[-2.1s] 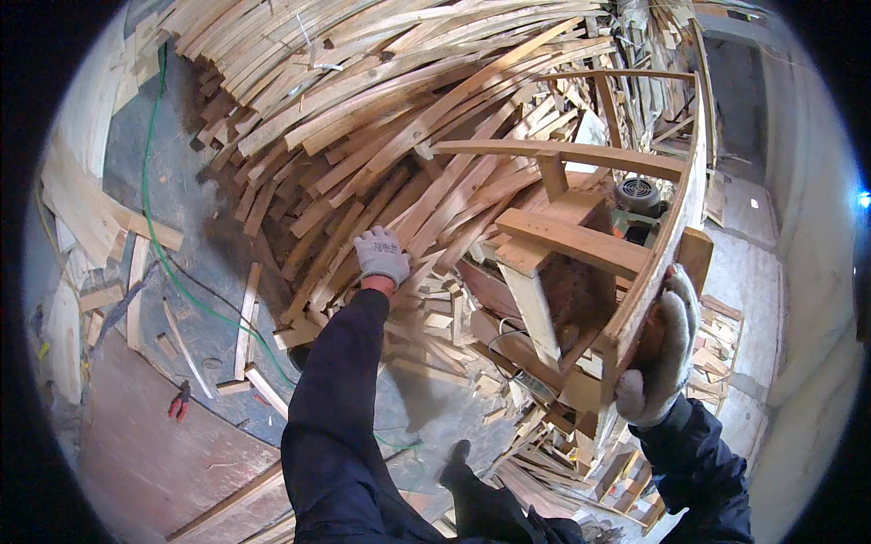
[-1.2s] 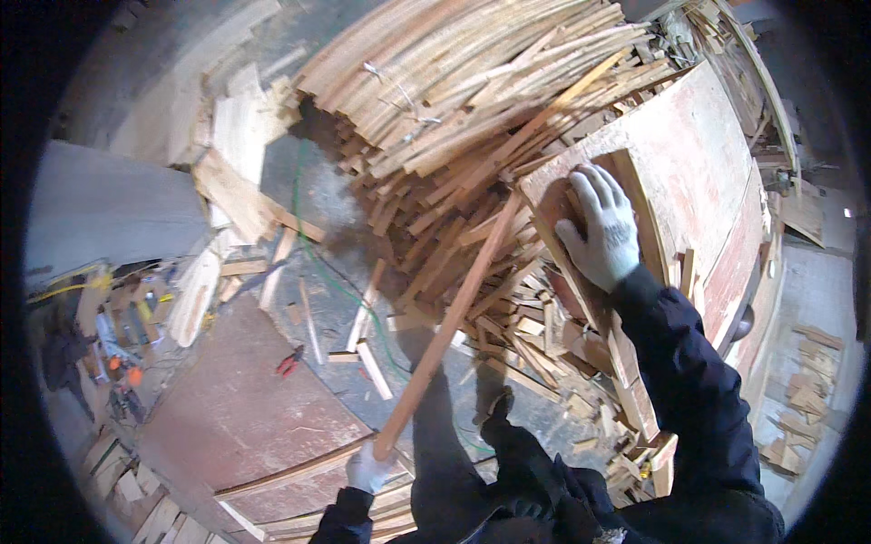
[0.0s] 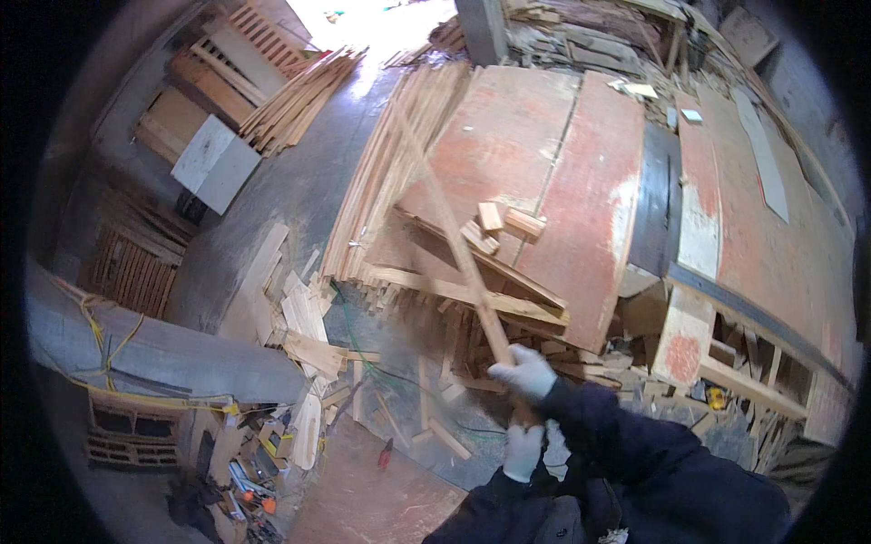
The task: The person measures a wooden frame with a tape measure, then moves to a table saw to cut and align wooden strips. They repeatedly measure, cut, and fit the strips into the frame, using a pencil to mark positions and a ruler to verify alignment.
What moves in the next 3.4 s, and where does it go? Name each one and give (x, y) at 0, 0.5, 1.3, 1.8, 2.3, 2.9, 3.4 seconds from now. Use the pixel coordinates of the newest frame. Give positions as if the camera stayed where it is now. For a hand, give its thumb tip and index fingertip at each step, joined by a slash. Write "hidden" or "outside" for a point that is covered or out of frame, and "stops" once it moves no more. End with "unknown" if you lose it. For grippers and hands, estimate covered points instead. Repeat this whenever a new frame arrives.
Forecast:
long wooden strip: (471, 276) (655, 279) (711, 294) (781, 314) (777, 320) stops
left hand: (539, 428)/(537, 423) (666, 379)/(662, 355) (737, 325)/(743, 304) (754, 312)/(761, 292) (758, 305)/(752, 299) (761, 310)/(755, 313) (775, 309)/(768, 312)
right hand: (493, 370)/(498, 366) (706, 378)/(698, 375) (786, 402)/(796, 372) (808, 346)/(815, 338) (798, 330)/(796, 332) (801, 336)/(804, 332) (804, 337)/(806, 333)

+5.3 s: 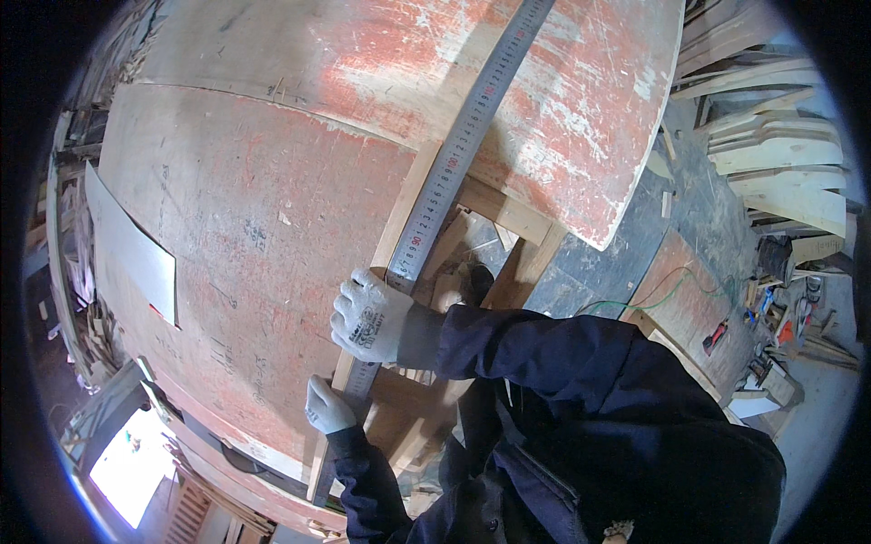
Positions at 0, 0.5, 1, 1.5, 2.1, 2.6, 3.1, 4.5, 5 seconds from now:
long wooden strip: (357, 340) (355, 341) (354, 343) (354, 343) (354, 342) (354, 342) (355, 342) (429, 486) (514, 502)
left hand: (313, 376)/(329, 386) (313, 377)/(329, 387) (316, 378)/(329, 385) (316, 378)/(329, 385) (313, 377)/(328, 383) (311, 377)/(328, 384) (310, 376)/(327, 385) (446, 520)/(440, 521) (532, 502)/(519, 489)
right hand: (343, 334)/(350, 317) (346, 330)/(351, 314) (347, 324)/(353, 311) (346, 325)/(351, 309) (345, 328)/(351, 312) (344, 328)/(351, 311) (345, 329)/(351, 313) (499, 355)/(513, 339) (567, 413)/(573, 403)

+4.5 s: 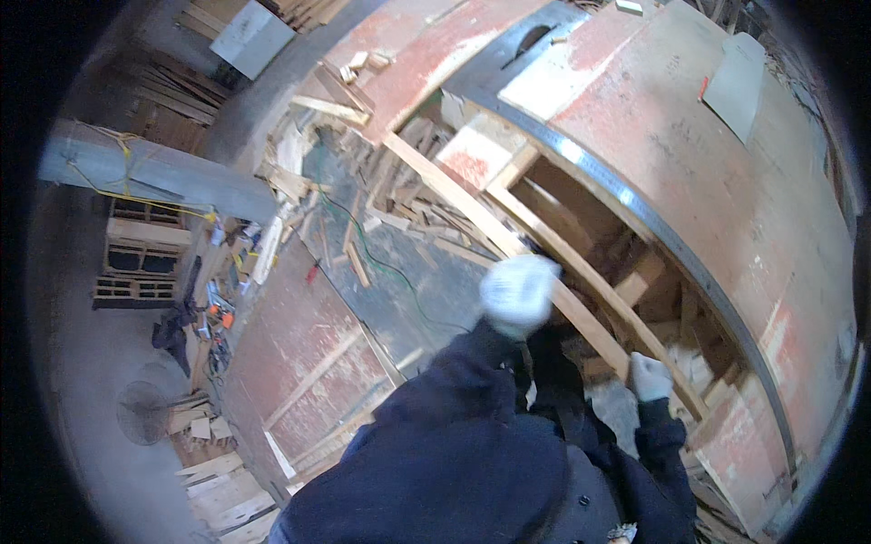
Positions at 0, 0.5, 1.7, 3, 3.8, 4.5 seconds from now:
long wooden strip: (517, 249) (422, 334) (421, 390) (411, 469) (344, 501) (434, 475)
left hand: (540, 273)/(546, 267) (452, 365)/(466, 349) (454, 472)/(454, 474) (446, 515)/(451, 516) (351, 496)/(348, 486) (392, 451)/(404, 445)
right hand: (638, 357)/(635, 368) (575, 411)/(577, 416) (484, 421)/(484, 421) (374, 525)/(372, 521) (434, 461)/(437, 449) (507, 504)/(512, 500)

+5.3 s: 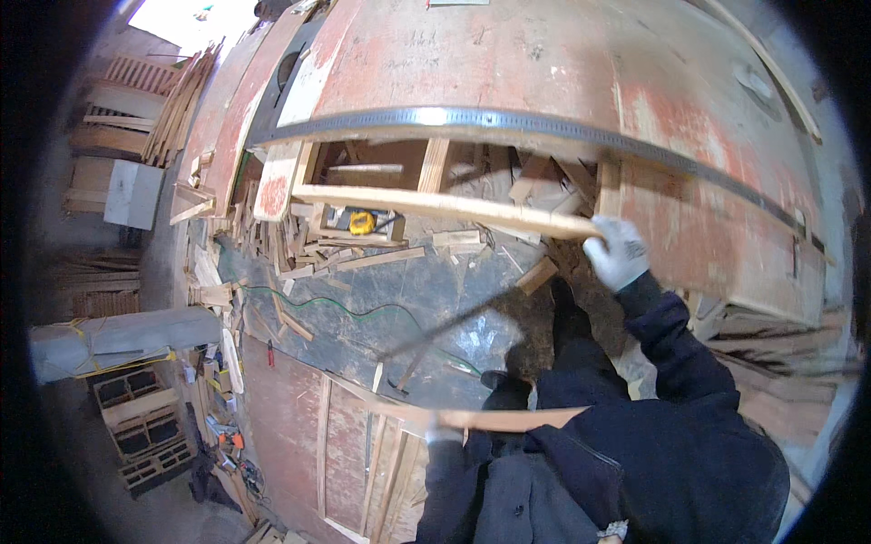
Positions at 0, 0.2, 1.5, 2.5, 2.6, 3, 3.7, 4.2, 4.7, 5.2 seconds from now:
long wooden strip: (470, 420) (487, 422) (525, 429) (491, 497) (495, 488) (498, 471) (485, 474) (487, 496) outside (555, 496)
left hand: (431, 411)/(444, 403) (457, 421)/(468, 411) (504, 427)/(512, 418) (549, 482)/(550, 476) (583, 471)/(584, 467) (619, 480)/(619, 478) (597, 512)/(597, 509) (517, 518)/(517, 516) (513, 522)/(511, 520) (543, 523)/(544, 521)
right hand: (590, 241)/(595, 223) (606, 152)/(612, 136) (581, 412)/(572, 400) (527, 440)/(538, 425) (529, 435)/(538, 417) (540, 448)/(545, 426) (532, 456)/(543, 437) (534, 484)/(546, 468) (551, 530)/(561, 515) (600, 475)/(597, 462)

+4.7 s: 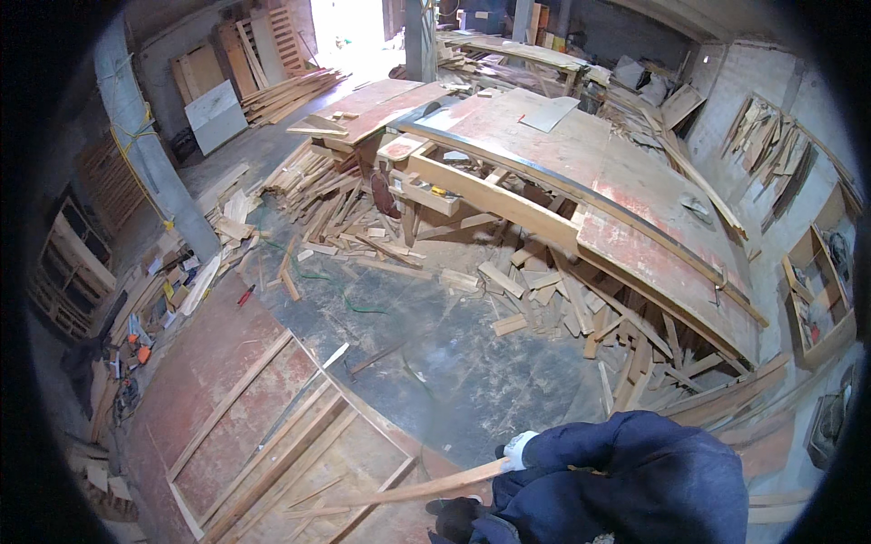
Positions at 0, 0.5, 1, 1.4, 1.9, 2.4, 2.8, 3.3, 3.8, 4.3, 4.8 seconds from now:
long wooden strip: (401, 494) (500, 462) (583, 363) (565, 376) (425, 438) (393, 447) (410, 420) (355, 400) (344, 352) (344, 325) (355, 274)
left hand: (429, 518)/(426, 515) (465, 533)/(465, 534) (473, 526)/(476, 527) (465, 523)/(466, 521) (388, 478)/(404, 476) (397, 442)/(405, 438) (464, 408)/(454, 403) (406, 382)/(398, 380) (399, 344)/(390, 346) (411, 323)/(399, 327) (421, 284)/(416, 295)
right hand: (503, 470)/(514, 458) (553, 436)/(549, 428) (658, 363)/(663, 348) (645, 389)/(655, 370) (545, 468)/(559, 457) (547, 465)/(553, 452) (559, 397)/(559, 385) (559, 370)/(565, 373) (507, 276)/(510, 281) (437, 201)/(439, 205) (452, 203)/(450, 205)

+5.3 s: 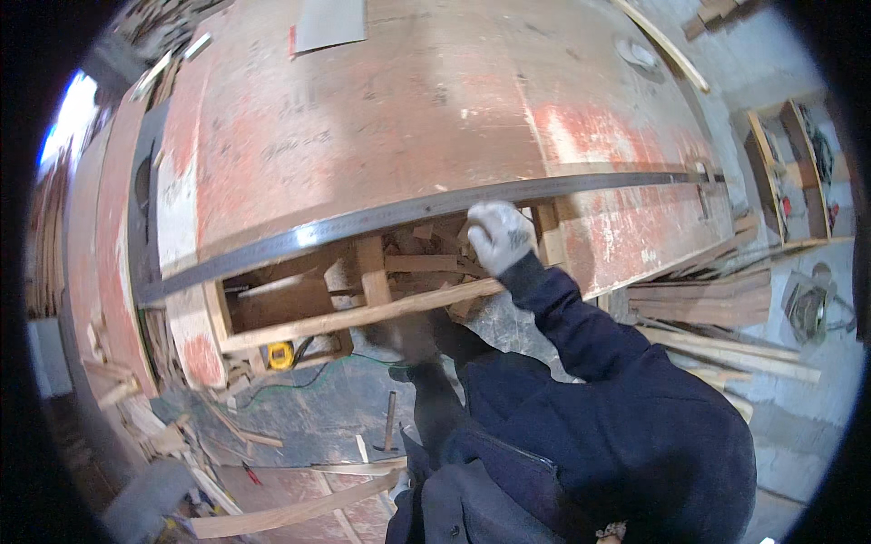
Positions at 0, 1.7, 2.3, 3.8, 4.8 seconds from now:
long wooden strip: (327, 505) (274, 197) (261, 184) (266, 198) (263, 195)
red pencil: (291, 42) (291, 42) (291, 42) (358, 122) (398, 204)
left hand: (406, 466)/(401, 472) (283, 209)/(267, 211) (272, 212)/(270, 219) (269, 210)/(269, 217) (266, 206)/(269, 223)
right hand: (473, 231)/(473, 218) (350, 80)/(348, 60) (304, 64)/(314, 55) (369, 132)/(378, 125) (411, 211)/(418, 208)

